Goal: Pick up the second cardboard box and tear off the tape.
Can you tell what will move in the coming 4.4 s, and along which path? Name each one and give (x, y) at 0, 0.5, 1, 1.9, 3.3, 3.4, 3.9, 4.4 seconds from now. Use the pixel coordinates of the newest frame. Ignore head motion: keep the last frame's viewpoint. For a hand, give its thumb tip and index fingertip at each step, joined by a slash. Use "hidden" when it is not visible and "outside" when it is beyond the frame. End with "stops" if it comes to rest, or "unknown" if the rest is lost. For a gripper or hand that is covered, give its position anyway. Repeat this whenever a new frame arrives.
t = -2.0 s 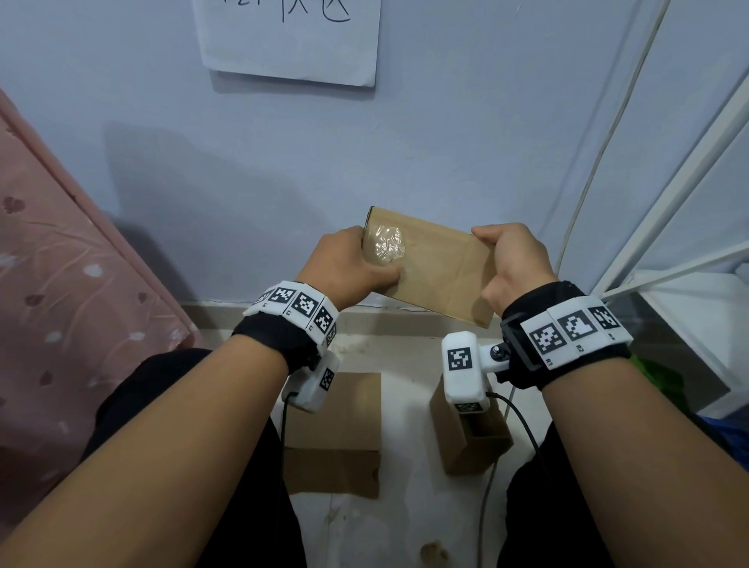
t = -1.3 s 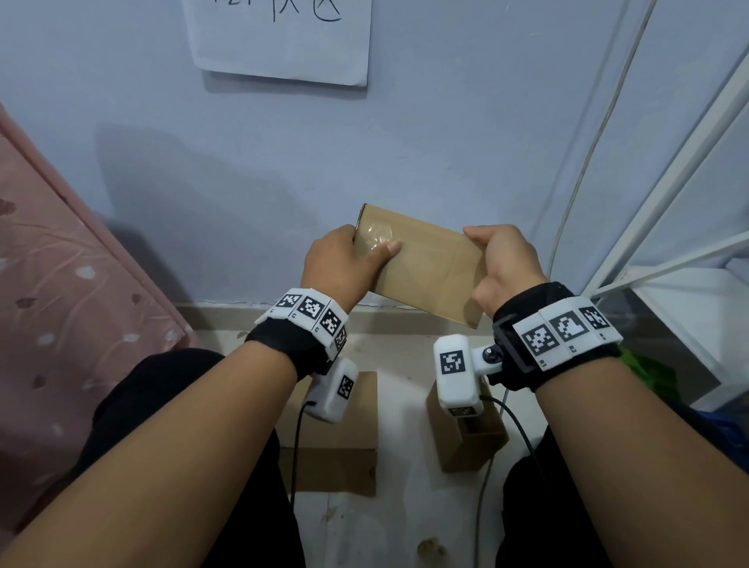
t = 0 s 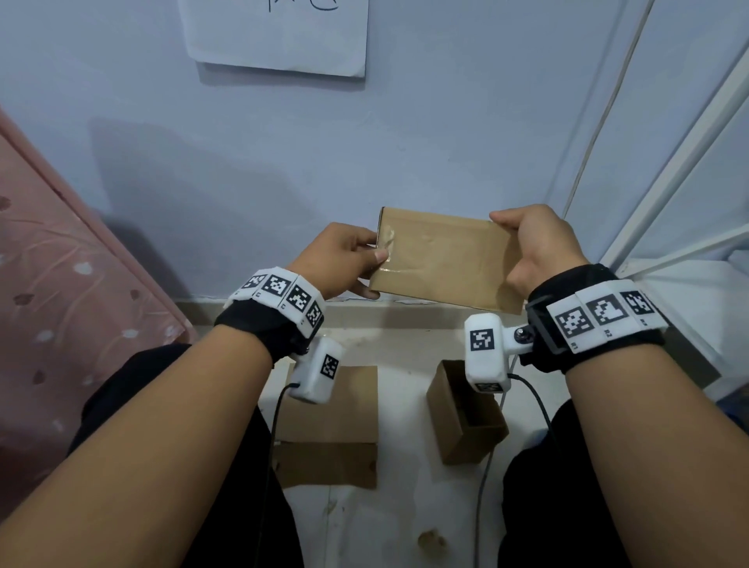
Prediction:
brown cardboard box: (447, 259) (444, 258) (461, 244) (444, 253) (467, 268) (467, 271) (466, 271) (483, 261)
strip of clear tape: (385, 248) (376, 246) (382, 225) (397, 232) (411, 261) (407, 268) (410, 264) (417, 262)
left hand: (382, 255)/(394, 256) (387, 234)/(380, 260) (378, 214)/(376, 228) (397, 225)/(342, 189) (414, 252)/(409, 235) (404, 258)/(405, 255) (402, 261)/(396, 246) (404, 265)/(409, 258)
right hand: (488, 221)/(487, 218) (483, 221)/(483, 215) (508, 220)/(507, 218) (515, 234)/(520, 228) (534, 244)/(536, 241) (538, 240)/(529, 237) (541, 242)/(539, 233) (575, 248)/(566, 231)

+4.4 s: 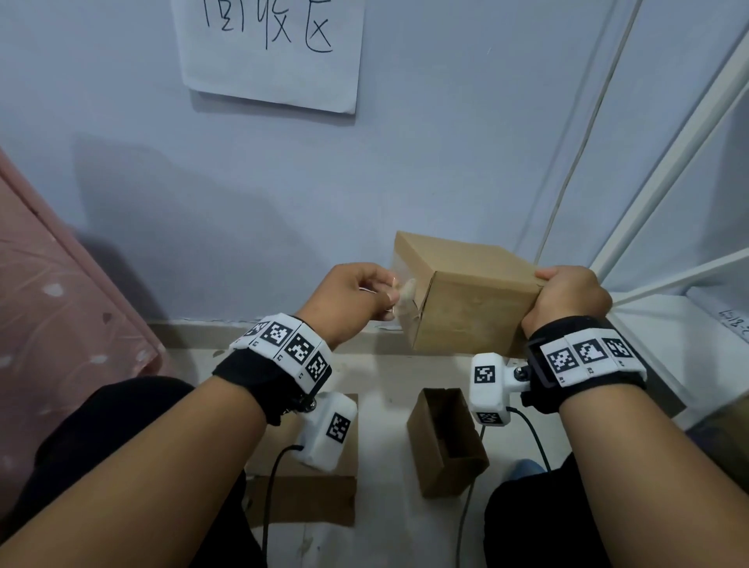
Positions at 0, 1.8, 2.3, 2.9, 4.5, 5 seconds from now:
brown cardboard box: (466, 294) (457, 304) (456, 300) (447, 293) (429, 335) (427, 327)
strip of clear tape: (404, 295) (401, 298) (404, 295) (421, 284) (403, 326) (392, 315)
left hand: (391, 297)/(396, 291) (395, 295)/(396, 282) (404, 288)/(402, 276) (428, 300)/(360, 223) (393, 338)/(368, 253) (389, 300)/(355, 246)
right hand: (552, 285)/(544, 268) (534, 284)/(524, 272) (531, 286)/(520, 271) (516, 294)/(517, 285) unknown

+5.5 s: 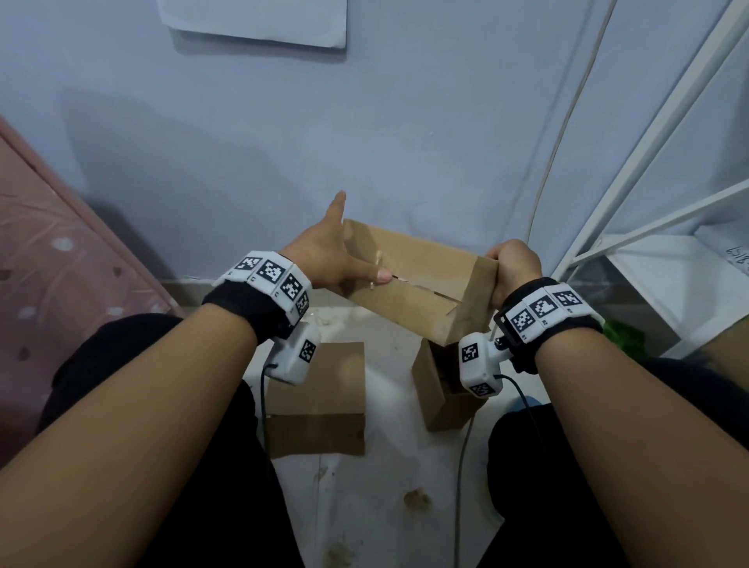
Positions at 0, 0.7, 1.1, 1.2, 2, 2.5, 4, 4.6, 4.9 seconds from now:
brown cardboard box: (419, 280) (410, 257) (408, 252) (411, 260) (423, 258) (433, 269) (448, 260) (433, 266) (428, 260)
strip of clear tape: (377, 268) (370, 253) (362, 249) (363, 255) (350, 251) (353, 258) (370, 254) hidden hidden
left hand: (392, 274)/(340, 191) (372, 240)/(338, 192) (384, 256)/(335, 191) (381, 263)/(348, 208) (392, 270)/(365, 231) (362, 279)/(359, 236) (357, 264)/(365, 257) (349, 219)/(398, 261) (334, 209)/(393, 254)
right hand: (487, 260)/(483, 258) (476, 223)/(455, 246) (465, 214)/(450, 237) (468, 223)/(461, 243) (478, 234)/(469, 246) (487, 246)/(478, 258) (504, 236)/(502, 250) (492, 229)/(483, 247) (489, 224)/(479, 244)

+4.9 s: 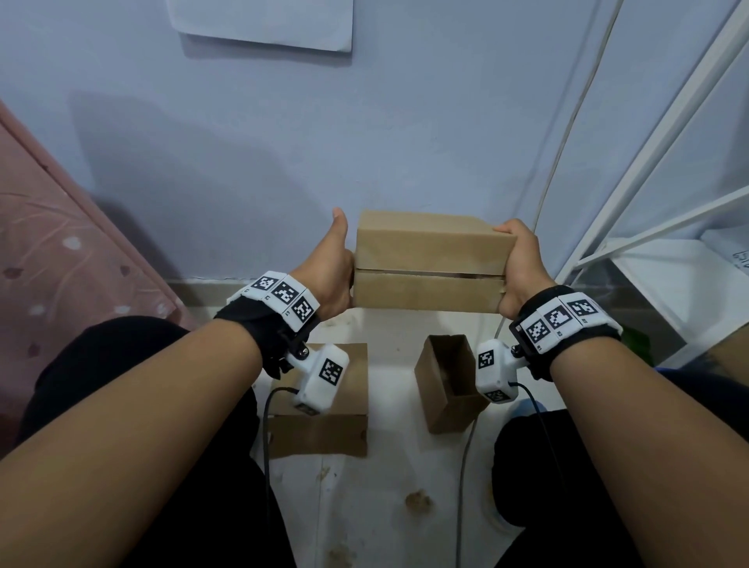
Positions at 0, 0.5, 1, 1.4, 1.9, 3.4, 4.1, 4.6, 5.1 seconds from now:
brown cardboard box: (432, 261) (425, 252) (408, 263) (411, 262) (431, 251) (421, 254) (461, 234) (437, 241) (443, 243)
left hand: (340, 210)/(397, 255) (326, 191)/(346, 224) (269, 186)/(301, 204) (279, 184)/(314, 212) (329, 194)/(384, 224) (311, 196)/(358, 208) (345, 203)/(391, 232) (335, 195)/(389, 231) (341, 198)/(389, 233)
right hand: (493, 226)/(483, 246) (493, 218)/(482, 241) (489, 218)/(480, 239) (490, 213)/(481, 236) (499, 216)/(486, 236) (495, 210)/(487, 235) (535, 212)/(524, 229) (510, 208)/(495, 225) (514, 208)/(500, 226)

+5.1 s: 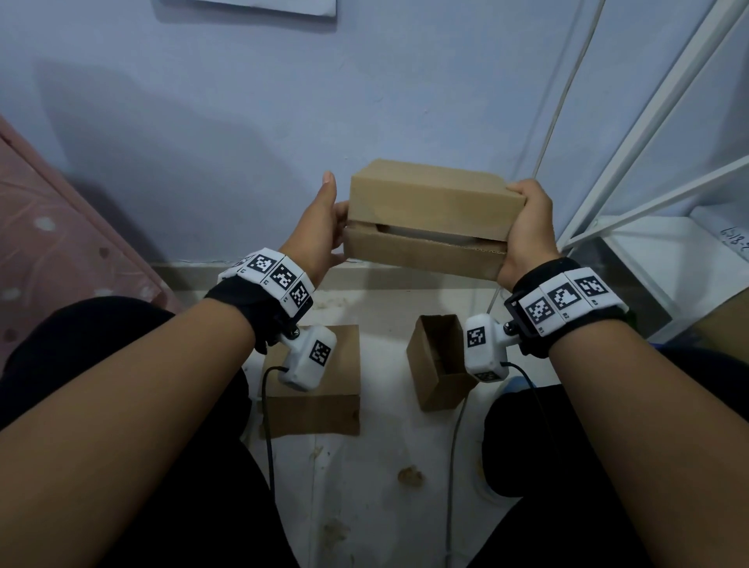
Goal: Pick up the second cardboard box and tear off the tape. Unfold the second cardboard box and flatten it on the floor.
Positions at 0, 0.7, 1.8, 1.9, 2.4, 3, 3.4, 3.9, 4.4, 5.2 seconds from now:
brown cardboard box: (432, 219) (440, 219) (439, 227) (441, 226) (427, 233) (423, 234) (422, 237) (415, 222) (396, 221) (385, 203)
left hand: (325, 172)/(376, 209) (329, 175)/(373, 212) (328, 181)/(360, 227) (327, 181)/(351, 228) (333, 184)/(369, 216) (340, 184)/(351, 230) (335, 190)/(356, 231) (340, 184)/(375, 209) (355, 204)/(349, 218) (337, 200)/(334, 222)
right hand: (504, 181)/(490, 201) (512, 187)/(497, 206) (511, 198)/(498, 213) (513, 197)/(499, 213) (495, 197)/(481, 214) (488, 198)/(477, 214) (488, 200)/(477, 216) (483, 198)/(470, 216) (459, 214)/(453, 226) (441, 230)/(437, 216)

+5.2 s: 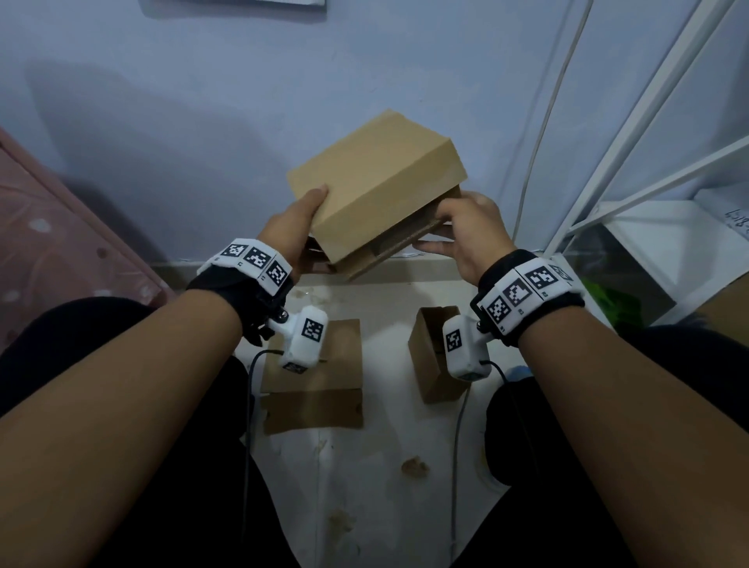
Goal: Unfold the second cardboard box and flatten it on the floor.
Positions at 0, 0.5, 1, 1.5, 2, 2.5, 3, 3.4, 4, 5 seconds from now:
brown cardboard box: (379, 194) (370, 254) (386, 233) (389, 249) (371, 270) (363, 266) (352, 297) (376, 245) (372, 239) (337, 213)
left hand: (330, 193)/(328, 215) (360, 259)/(327, 228) (343, 189)/(333, 222) (327, 220)/(345, 224) (308, 199)/(335, 228) (335, 247)/(314, 233) (352, 253)/(344, 219) (353, 242)/(293, 204) (319, 251)/(312, 241) (273, 212)/(272, 218)
right hand: (436, 219)/(433, 206) (406, 225)/(393, 219) (453, 195)/(436, 201) (463, 188)/(435, 208) (432, 191)/(406, 220) (402, 263)/(435, 187) (382, 286)/(406, 268) (406, 256)/(433, 254) (409, 259)/(437, 243) (427, 233)/(409, 210)

